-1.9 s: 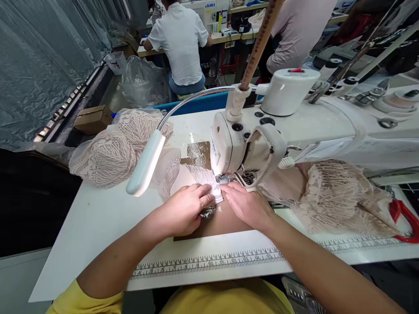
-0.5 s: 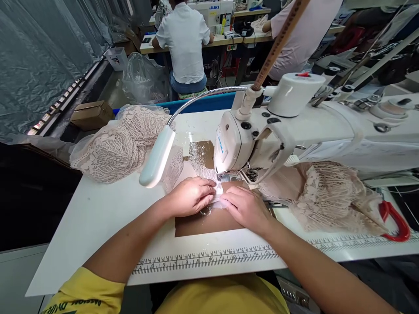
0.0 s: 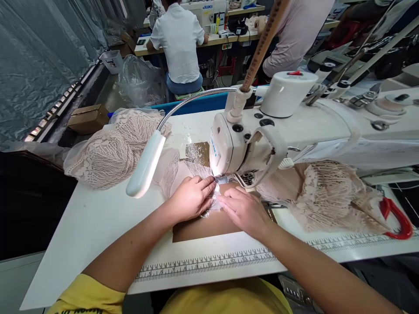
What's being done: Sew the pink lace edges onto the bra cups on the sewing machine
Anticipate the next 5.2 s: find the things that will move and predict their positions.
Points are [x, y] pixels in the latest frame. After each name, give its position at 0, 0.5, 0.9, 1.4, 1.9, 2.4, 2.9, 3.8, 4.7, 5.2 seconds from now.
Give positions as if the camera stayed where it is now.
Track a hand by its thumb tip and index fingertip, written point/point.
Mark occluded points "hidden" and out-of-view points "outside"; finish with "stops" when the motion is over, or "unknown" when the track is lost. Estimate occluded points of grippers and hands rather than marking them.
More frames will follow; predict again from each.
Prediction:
pink lace bra cup: [193, 173] [191, 171] [190, 165] [186, 165] [199, 220] [200, 226] [201, 238] [203, 224] stops
small metal thread snips: [274, 205] [274, 205] [274, 205] [264, 203] [255, 200] [266, 218] [221, 206] [246, 206] [246, 206] [249, 200]
left hand: [214, 199]/[216, 185] [207, 196]/[216, 186] [202, 187]/[210, 178] [203, 187]/[205, 175] [211, 255]/[222, 236] [210, 203]/[210, 188] [210, 203]/[205, 209] [199, 187]/[194, 199] [200, 191]/[195, 196] [198, 198]/[198, 193]
right hand: [223, 201]/[217, 199] [222, 202]/[215, 197] [217, 198]/[212, 188] [238, 209]/[230, 205] [275, 210]/[254, 195] [263, 215]/[252, 208] [212, 204]/[230, 213] [235, 210]/[228, 205] [236, 209]/[228, 204] [240, 201]/[233, 193]

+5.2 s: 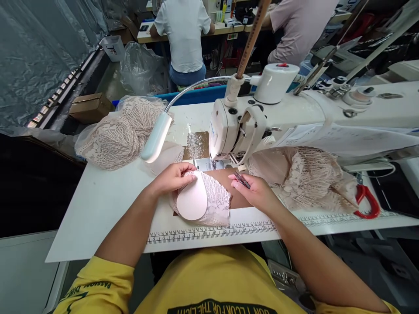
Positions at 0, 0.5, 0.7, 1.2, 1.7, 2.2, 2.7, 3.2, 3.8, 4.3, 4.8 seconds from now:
pink lace bra cup: [200, 198] [199, 197] [200, 198] [203, 210] [202, 211] [200, 210] [201, 210] [201, 213] [206, 211] stops
small metal thread snips: [242, 181] [242, 188] [242, 187] [219, 179] [219, 179] [221, 182] [219, 183] [217, 185] [220, 180] stops
left hand: [197, 178]/[197, 175] [194, 177]/[197, 170] [194, 177]/[198, 170] [206, 187]/[208, 178] [209, 185]/[209, 188] [210, 183]/[209, 184] [212, 185]/[206, 187] [213, 191]/[203, 190] [207, 188]/[204, 184] [209, 184]/[204, 185] [211, 187]/[212, 187]
right hand: [234, 182]/[228, 176] [234, 191]/[228, 192] [235, 188]/[229, 188] [210, 181]/[210, 185] [217, 182]/[210, 177] [216, 184]/[211, 180] [212, 185]/[207, 181] [211, 186]/[207, 186] [214, 183]/[219, 183] [216, 183]/[215, 181] [216, 181]/[210, 177]

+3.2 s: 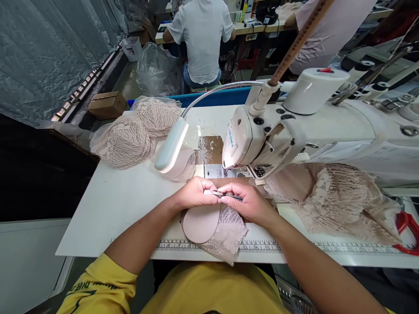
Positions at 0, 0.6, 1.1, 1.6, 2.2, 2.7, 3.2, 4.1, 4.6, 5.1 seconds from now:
pink lace bra cup: [210, 225] [216, 223] [216, 222] [216, 222] [216, 224] [216, 225] [216, 225] [217, 224] [219, 222] [212, 204]
small metal thread snips: [228, 195] [233, 191] [234, 191] [231, 190] [229, 194] [228, 194] [232, 193] [233, 193] [240, 195] [234, 193]
left hand: [224, 202]/[213, 200] [218, 199]/[214, 193] [220, 195]/[214, 194] [223, 198]/[223, 197] [224, 199]/[218, 202] [225, 201]/[208, 202] [221, 198]/[212, 198] [221, 197]/[216, 197] [219, 191]/[219, 194] unknown
right hand: [222, 197]/[218, 195] [226, 194]/[231, 193] [228, 193]/[227, 191] [228, 191]/[221, 186] [225, 195]/[220, 193] [222, 196]/[217, 194] [226, 195]/[220, 190] [227, 196]/[232, 202] [237, 195]/[245, 203] [234, 193]/[226, 185]

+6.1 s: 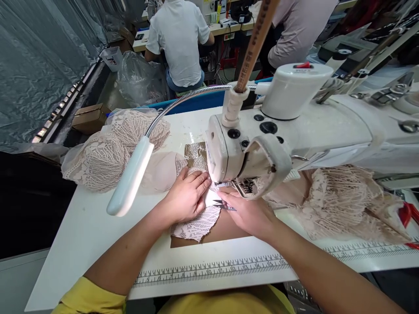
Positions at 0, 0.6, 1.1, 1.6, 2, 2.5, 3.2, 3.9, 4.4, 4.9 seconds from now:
pink lace bra cup: [198, 212] [195, 204] [193, 197] [192, 187] [191, 182] [191, 180] [191, 180] [189, 172] [186, 170] [188, 217]
small metal thread snips: [224, 205] [221, 205] [222, 206] [221, 208] [224, 204] [222, 211] [223, 214] [221, 205] [224, 202] [233, 203]
left hand: [204, 197]/[210, 186] [208, 194]/[215, 188] [205, 191]/[211, 184] [210, 205]/[218, 195] [213, 210]/[219, 196] [211, 217]/[218, 203] [212, 221]/[219, 204] [209, 203]/[215, 189] [209, 206]/[212, 183] [218, 280]/[217, 232]

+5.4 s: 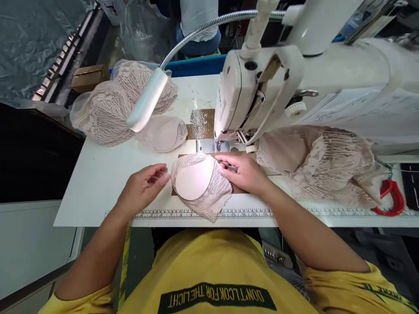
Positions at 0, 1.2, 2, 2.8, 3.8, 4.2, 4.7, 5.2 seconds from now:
pink lace bra cup: [200, 182] [205, 193] [221, 195] [227, 203] stops
pink lace bra cup: [164, 133] [164, 133] [184, 164] [181, 182] [184, 189] [185, 189] [178, 187] [184, 187]
small metal thread snips: [228, 167] [229, 167] [225, 188] [210, 158] [209, 162] [211, 159] [211, 173] [210, 160]
left hand: [170, 176]/[169, 167] [209, 165]/[209, 165] [187, 145]/[186, 140] [186, 154]/[185, 157] [201, 165]/[201, 167] [203, 165]/[200, 169] [179, 167]/[177, 166] [195, 164]/[192, 165]
right hand: [222, 169]/[214, 158] [217, 168]/[214, 166] [233, 187]/[227, 193] [201, 164]/[196, 159] [204, 165]/[199, 157] [203, 159]/[200, 158] [201, 169]/[208, 178] [200, 161]/[203, 166]

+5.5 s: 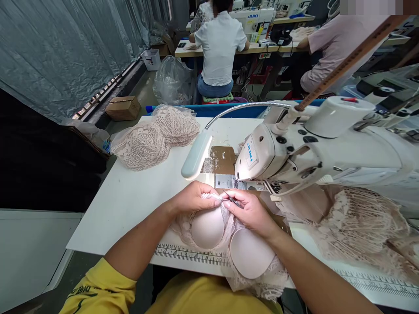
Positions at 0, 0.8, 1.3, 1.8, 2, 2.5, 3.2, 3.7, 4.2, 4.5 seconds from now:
pink lace bra cup: [252, 256] [252, 256] [252, 256] [252, 256] [252, 256] [252, 256] [252, 256] [252, 256] [252, 256] [255, 265]
pink lace bra cup: [206, 226] [206, 229] [206, 234] [211, 229] [211, 227] [211, 230] [208, 230] [210, 232] [209, 234] [209, 249]
small metal thread snips: [234, 201] [226, 200] [226, 203] [231, 199] [234, 199] [234, 200] [236, 198] [232, 203] [239, 201] [283, 241]
left hand: [221, 203]/[221, 204] [224, 205]/[224, 206] [225, 209]/[219, 214] [218, 198]/[223, 201] [208, 179]/[214, 188] [213, 210]/[217, 193] [223, 207]/[223, 206] [225, 208]/[223, 210] [225, 210]/[221, 212] [218, 236]/[214, 226]
right hand: [223, 201]/[217, 199] [226, 203]/[221, 201] [223, 203]/[220, 202] [223, 203]/[220, 198] [226, 202]/[223, 199] [225, 204]/[227, 204] [229, 200]/[225, 197] [227, 204]/[223, 203] [235, 206]/[233, 201] [268, 243]/[275, 245]

